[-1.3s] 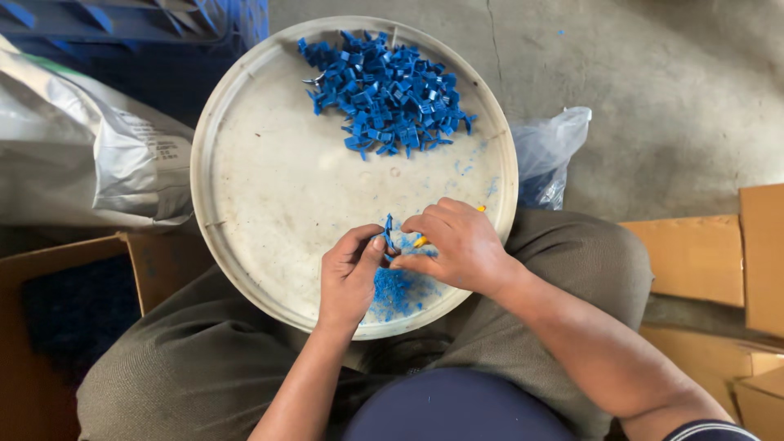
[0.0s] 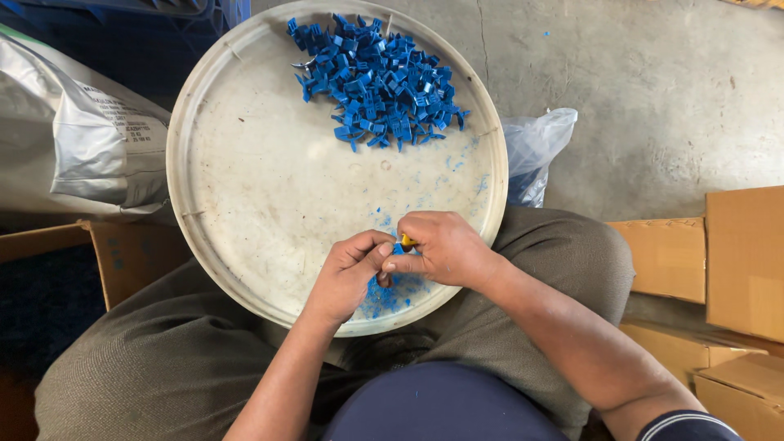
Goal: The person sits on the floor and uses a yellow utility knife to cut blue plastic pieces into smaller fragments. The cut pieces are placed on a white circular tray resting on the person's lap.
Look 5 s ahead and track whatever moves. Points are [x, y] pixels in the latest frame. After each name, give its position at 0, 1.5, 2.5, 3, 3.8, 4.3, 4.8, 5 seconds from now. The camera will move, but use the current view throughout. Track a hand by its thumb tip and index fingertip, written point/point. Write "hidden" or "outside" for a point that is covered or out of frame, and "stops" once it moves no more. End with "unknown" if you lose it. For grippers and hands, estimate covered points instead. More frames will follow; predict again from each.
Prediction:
yellow utility knife: [408, 240] [425, 213] [421, 198] [438, 204] [416, 249] [412, 230] [414, 227] [414, 238]
blue plastic piece: [397, 250] [358, 217] [318, 214] hidden hidden hidden hidden hidden
small bunch of blue plastic pieces: hidden hidden [366, 179] [399, 208] stops
blue plastic piece: hidden hidden hidden hidden [388, 246] [392, 225] [382, 242] [394, 251]
left hand: [388, 245]/[399, 252] [348, 199]/[357, 198] [335, 191]/[329, 188] [325, 204]/[323, 207] [389, 242]/[388, 255] [376, 235]/[388, 227] [374, 238]/[382, 242] [385, 249]/[392, 255]
right hand: [386, 269]/[415, 242] [406, 224]/[408, 208] [385, 209]/[368, 185] [425, 213]/[422, 204] [408, 259]/[410, 245] [417, 227]/[405, 222] [401, 251]/[402, 223] [390, 273]/[406, 236]

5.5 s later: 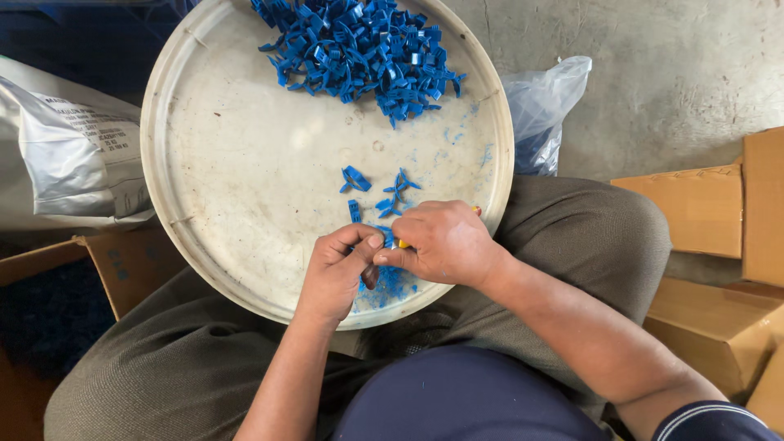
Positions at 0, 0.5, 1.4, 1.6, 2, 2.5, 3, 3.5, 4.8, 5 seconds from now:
yellow utility knife: [407, 241] [400, 242] [416, 218] [412, 210] [398, 227] [402, 242] [434, 214] stops
left hand: [377, 238]/[383, 247] [375, 244]/[383, 252] [362, 231]/[377, 226] [366, 232]/[376, 225] [374, 234]/[380, 225] [375, 235]/[379, 227] [373, 234]/[372, 222] [375, 235]/[373, 227] stops
right hand: [378, 263]/[413, 242] [375, 270]/[409, 245] [390, 232]/[392, 225] [387, 244]/[394, 210] [374, 266]/[403, 229] [375, 265]/[405, 243] [377, 258]/[399, 223] [382, 259]/[407, 234] [386, 252]/[404, 226] [387, 252]/[405, 226]

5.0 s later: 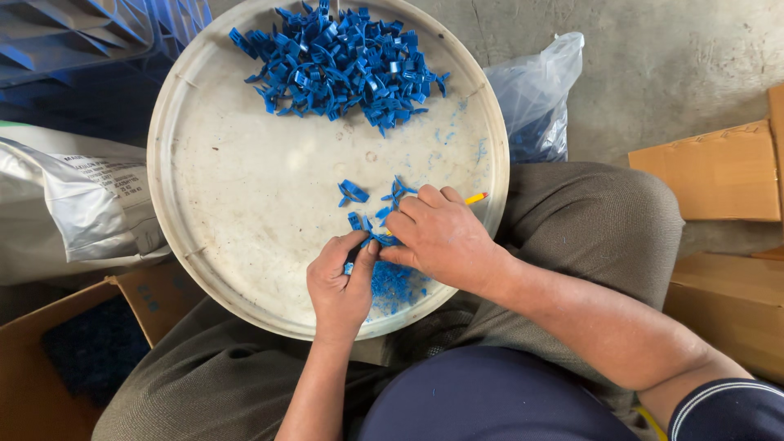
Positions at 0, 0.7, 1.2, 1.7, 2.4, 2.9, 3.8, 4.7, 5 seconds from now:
yellow utility knife: [431, 214] [433, 214] [427, 219] [409, 239] [415, 216] [419, 231] [441, 219] [441, 226] [404, 233]
blue plastic piece: [375, 239] [376, 238] [373, 233] [380, 234] [383, 233] [383, 246] [395, 253] [395, 252] [387, 244]
left hand: [376, 246]/[368, 236] [376, 245]/[369, 237] [365, 242]/[365, 231] [376, 246]/[374, 237] [375, 246]/[380, 237] [366, 243]/[378, 231] [385, 244]/[393, 251] [383, 243]/[393, 249] [377, 237]/[390, 235]
right hand: [385, 260]/[399, 232] [388, 258]/[402, 240] [385, 263]/[388, 231] [391, 251]/[391, 242] [395, 229]/[390, 213] [400, 244]/[406, 238] [391, 289]/[404, 231] [390, 287]/[408, 233] [388, 277]/[404, 233]

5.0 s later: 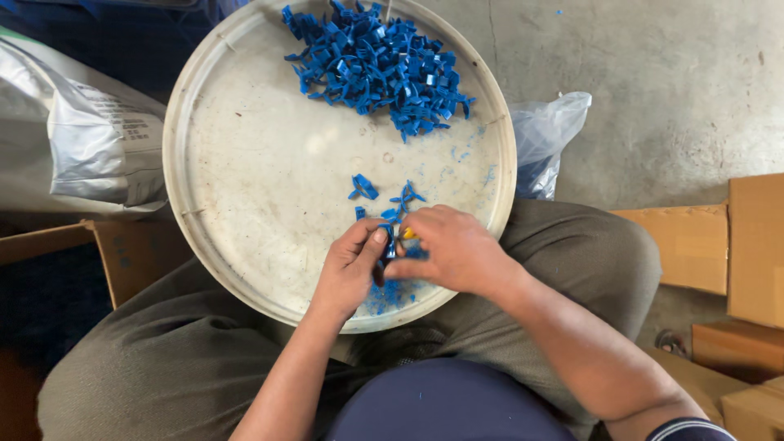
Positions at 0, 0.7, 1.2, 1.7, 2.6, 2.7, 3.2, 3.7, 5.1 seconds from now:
yellow utility knife: [410, 233] [409, 246] [410, 252] [441, 192] [409, 254] [407, 260] [412, 228] [403, 248] [412, 234]
blue plastic piece: [390, 241] [398, 257] [397, 255] [299, 229] hidden hidden hidden hidden hidden
blue plastic piece: hidden hidden hidden hidden [385, 239] [381, 239] [379, 224] [394, 257] [387, 231]
left hand: [382, 233]/[394, 234] [392, 257]/[401, 257] [391, 253]/[399, 260] [323, 207]/[322, 221] [377, 233]/[379, 236] [378, 230]/[383, 237] [373, 231]/[385, 224] [385, 258]/[394, 261] [382, 240]/[389, 235]
right hand: [388, 273]/[410, 234] [388, 281]/[418, 248] [386, 275]/[414, 254] [427, 196]/[428, 187] [398, 257]/[398, 247] [398, 262]/[395, 252] [389, 262]/[397, 230] [386, 279]/[413, 250] [389, 244]/[397, 247]

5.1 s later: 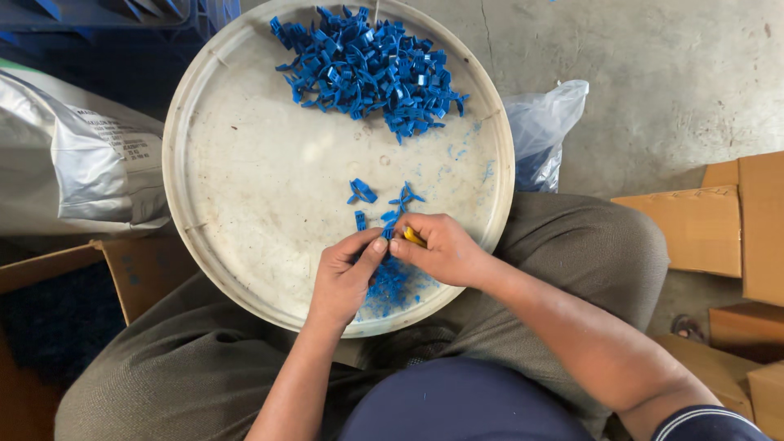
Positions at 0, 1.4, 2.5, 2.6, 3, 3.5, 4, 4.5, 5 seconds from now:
yellow utility knife: [413, 235] [405, 246] [407, 255] [409, 255] [420, 229] [416, 219] [401, 238] [405, 246] [436, 223]
blue plastic piece: [388, 233] [396, 257] [395, 255] [395, 254] [380, 249] [381, 237] [388, 239] [387, 240] [375, 237]
left hand: [383, 243]/[390, 237] [385, 254]/[393, 261] [384, 252]/[394, 260] [383, 251]/[393, 259] [370, 240]/[384, 232] [372, 241]/[378, 234] [381, 244]/[382, 236] [380, 245]/[381, 237] [374, 241]/[369, 233]
right hand: [391, 246]/[398, 249] [384, 279]/[416, 248] [383, 277]/[415, 256] [383, 276]/[417, 256] [396, 240]/[399, 232] [393, 255]/[401, 222] [381, 272]/[408, 238] [380, 270]/[413, 249] [382, 262]/[402, 222]

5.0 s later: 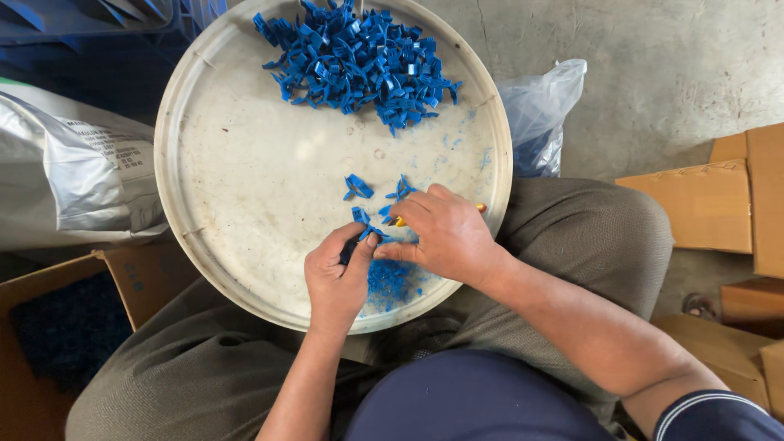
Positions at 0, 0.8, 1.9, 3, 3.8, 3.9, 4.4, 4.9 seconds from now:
yellow utility knife: [434, 216] [431, 216] [434, 209] [438, 212] [420, 219] [419, 220] [417, 235] [429, 184]
blue plastic piece: [374, 233] [375, 233] [372, 232] [375, 236] [380, 235] [385, 236] [386, 241] [333, 236]
left hand: [373, 237]/[367, 229] [375, 241]/[371, 231] [372, 242]/[368, 234] [376, 241]/[367, 235] [385, 245]/[382, 229] [384, 244]/[389, 234] [377, 242]/[390, 245] [325, 220]/[327, 213]
right hand: [381, 257]/[399, 217] [385, 258]/[394, 225] [384, 255]/[401, 225] [388, 252]/[407, 235] [395, 235]/[395, 229] [393, 234]/[391, 232] [390, 250]/[386, 232] [411, 193]/[410, 183]

